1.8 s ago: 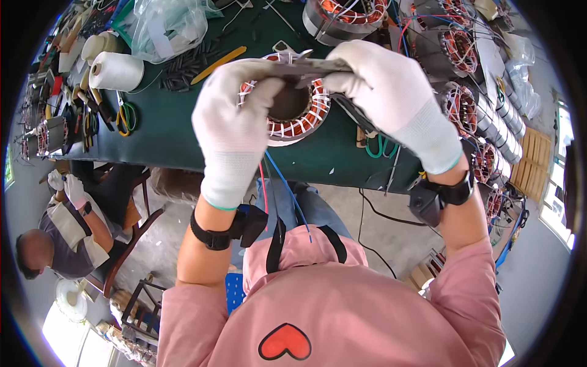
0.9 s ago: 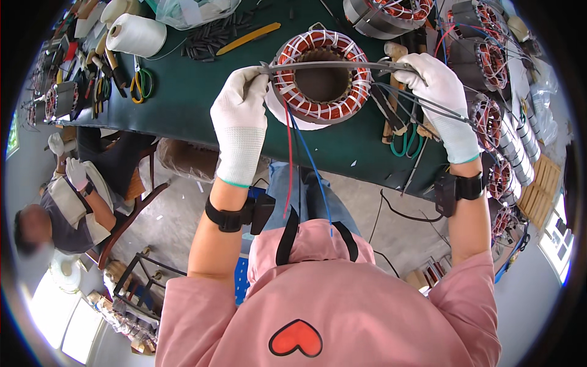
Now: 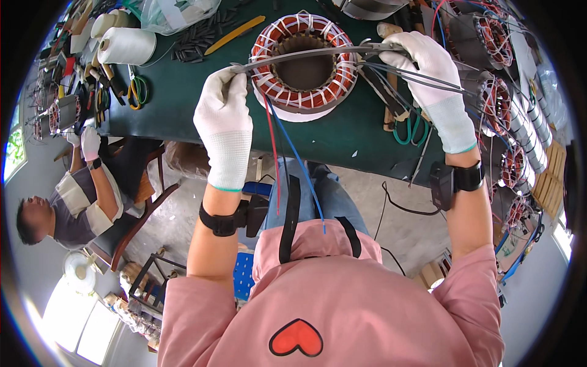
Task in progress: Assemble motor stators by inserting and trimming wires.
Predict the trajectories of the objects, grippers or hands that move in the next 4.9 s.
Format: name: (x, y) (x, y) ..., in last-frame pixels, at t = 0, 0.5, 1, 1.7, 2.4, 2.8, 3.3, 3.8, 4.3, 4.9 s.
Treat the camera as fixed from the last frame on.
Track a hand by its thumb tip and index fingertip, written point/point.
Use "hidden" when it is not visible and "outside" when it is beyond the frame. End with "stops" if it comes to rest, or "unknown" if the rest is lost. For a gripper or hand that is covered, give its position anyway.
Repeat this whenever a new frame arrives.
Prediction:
steel vernier caliper: (316, 51) (304, 48) (296, 48) (304, 11) (334, 60) (318, 55) (316, 48) (313, 52) (363, 190) (362, 183)
left hand: (238, 77)/(239, 72) (231, 81)/(230, 76) (228, 81)/(227, 76) (188, 51)/(186, 47) (245, 43)/(247, 35) (239, 35)/(238, 30) (235, 34)/(229, 27) (228, 34)/(221, 25) (345, 199)/(352, 193) (342, 196)/(340, 187)
right hand: (384, 55)/(389, 43) (375, 46)/(383, 41) (367, 46)/(375, 40) (418, 33)/(416, 13) (395, 100)/(399, 91) (378, 94)/(384, 87) (375, 90)/(381, 79) (380, 93)/(387, 82) (371, 207)/(371, 188) (383, 177)/(372, 169)

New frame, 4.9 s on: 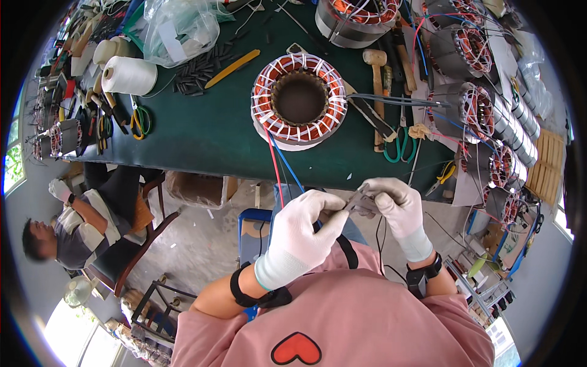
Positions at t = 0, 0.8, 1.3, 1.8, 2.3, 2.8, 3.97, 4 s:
steel vernier caliper: (358, 202) (392, 176) (399, 106) stops
left hand: (341, 215)/(339, 207) (346, 193)/(349, 180) (277, 126)/(280, 112) (302, 138)/(320, 132) (336, 122)/(338, 108) (360, 85)/(348, 73) (294, 128)/(300, 105) (293, 126)/(299, 103)
right hand: (377, 195)/(366, 189) (397, 155)/(386, 159) (321, 162)/(313, 157) (327, 191)/(308, 184) (381, 187)/(365, 182) (370, 186)/(354, 181) (322, 113)/(324, 106) (322, 111)/(324, 102)

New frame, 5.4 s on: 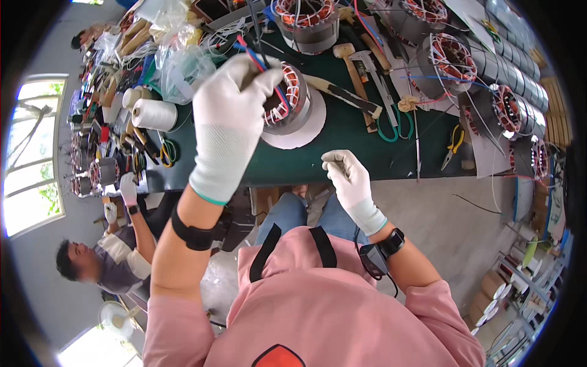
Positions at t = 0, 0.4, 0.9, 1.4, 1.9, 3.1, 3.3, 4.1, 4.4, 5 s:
left hand: (275, 75)/(275, 71) (252, 41)/(238, 47) (259, 41)/(244, 42) (272, 108)/(268, 84) (282, 122)/(277, 102) (280, 118)/(273, 100) (281, 117)/(274, 98) (278, 120)/(275, 97) (279, 120)/(276, 98) (282, 125)/(286, 94)
right hand: (329, 166)/(324, 159) (330, 167)/(324, 163) (289, 102)/(286, 86) (295, 113)/(297, 109) (288, 111)/(294, 110) (304, 114)/(312, 112) (294, 114)/(301, 107) (285, 115)/(292, 106) (283, 117)/(292, 108) (303, 125)/(311, 114)

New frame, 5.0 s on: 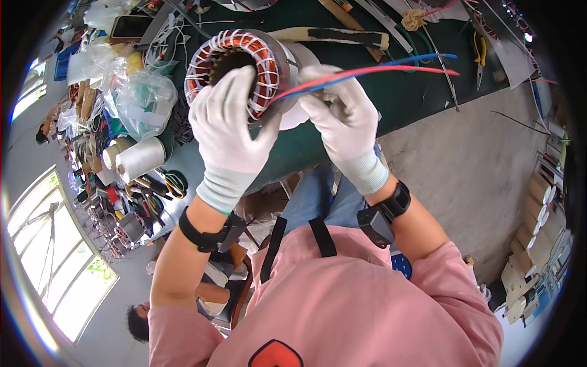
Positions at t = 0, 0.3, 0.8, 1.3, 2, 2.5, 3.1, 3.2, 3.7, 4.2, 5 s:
copper-wound motor stator with lead wires: (242, 75) (232, 74) (211, 93) (211, 93) (245, 81) (244, 102) (246, 185) (263, 184) (263, 182) (260, 179) (271, 201)
round white-topped work pad: (295, 106) (295, 106) (295, 106) (295, 106) (295, 106) (295, 106) (295, 106) (295, 106) (269, 67) (245, 83) (245, 83)
flat yellow stick tool: hidden (199, 99) (199, 99) (199, 99) (199, 99) (199, 99) (199, 99) (199, 99) (199, 99) (199, 99) (186, 65)
left hand: (272, 110)/(254, 71) (267, 113)/(275, 97) (168, 108)/(176, 95) (151, 76)/(164, 57) (293, 111)/(252, 81) (233, 116)/(216, 108) (211, 200)/(223, 195) (226, 199)/(239, 194) (219, 187)/(234, 182) (221, 185)/(232, 192) (248, 240)/(255, 231)
right hand: (299, 101)/(303, 81) (330, 134)/(326, 113) (362, 173)/(348, 171) (373, 165)/(360, 162) (336, 110)/(332, 103) (308, 81)/(305, 82) (252, 151)/(260, 167) (269, 151)/(274, 164) (306, 81)/(308, 90) (277, 110)/(291, 103) (197, 73)/(192, 80)

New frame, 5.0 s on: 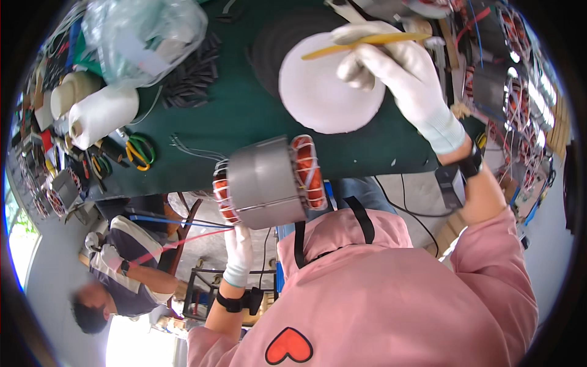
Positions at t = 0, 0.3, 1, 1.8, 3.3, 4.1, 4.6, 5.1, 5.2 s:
copper-wound motor stator with lead wires: (267, 183) (257, 167) (255, 165) (294, 181) (283, 152) (236, 139) (282, 135) (302, 142) (305, 137)
flat yellow stick tool: (365, 42) (395, 159) (359, 177) (329, 225) (339, 200) (358, 136) (364, 183) (349, 194) (352, 198)
left hand: (238, 222)/(244, 211) (220, 206)/(215, 185) (218, 209)/(202, 184) (247, 208)/(239, 188) (187, 150)/(190, 141) (208, 184)/(207, 172) (223, 189)/(217, 161) (235, 202)/(202, 187) (238, 241)/(210, 238)
right hand: (361, 59)/(334, 49) (392, 186)/(382, 170) (372, 190)/(360, 182) (334, 233)/(337, 225) (338, 207)/(339, 201) (328, 133)/(334, 130) (362, 191)/(341, 185) (364, 185)/(344, 185) (367, 189)/(353, 177)

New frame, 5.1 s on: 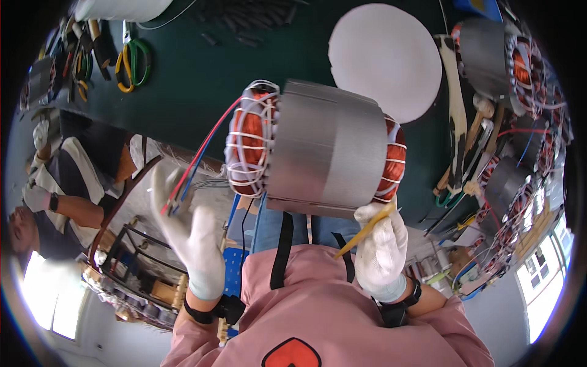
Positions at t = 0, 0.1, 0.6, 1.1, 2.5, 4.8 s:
copper-wound motor stator with lead wires: (316, 149) (321, 142) (363, 134) (392, 143) (401, 150) (311, 144)
flat yellow stick tool: (365, 230) (365, 235) (291, 243) (255, 135) (269, 117) (378, 203)
left hand: (204, 203)/(162, 170) (196, 253)/(160, 243) (247, 245)/(260, 228) (227, 153)/(231, 134) (247, 143)/(252, 116) (231, 187)/(207, 156)
right hand: (385, 223)/(355, 215) (388, 229)/(366, 208) (458, 177)/(429, 164) (430, 122)/(419, 123) (409, 134)/(407, 132) (387, 208)/(360, 208)

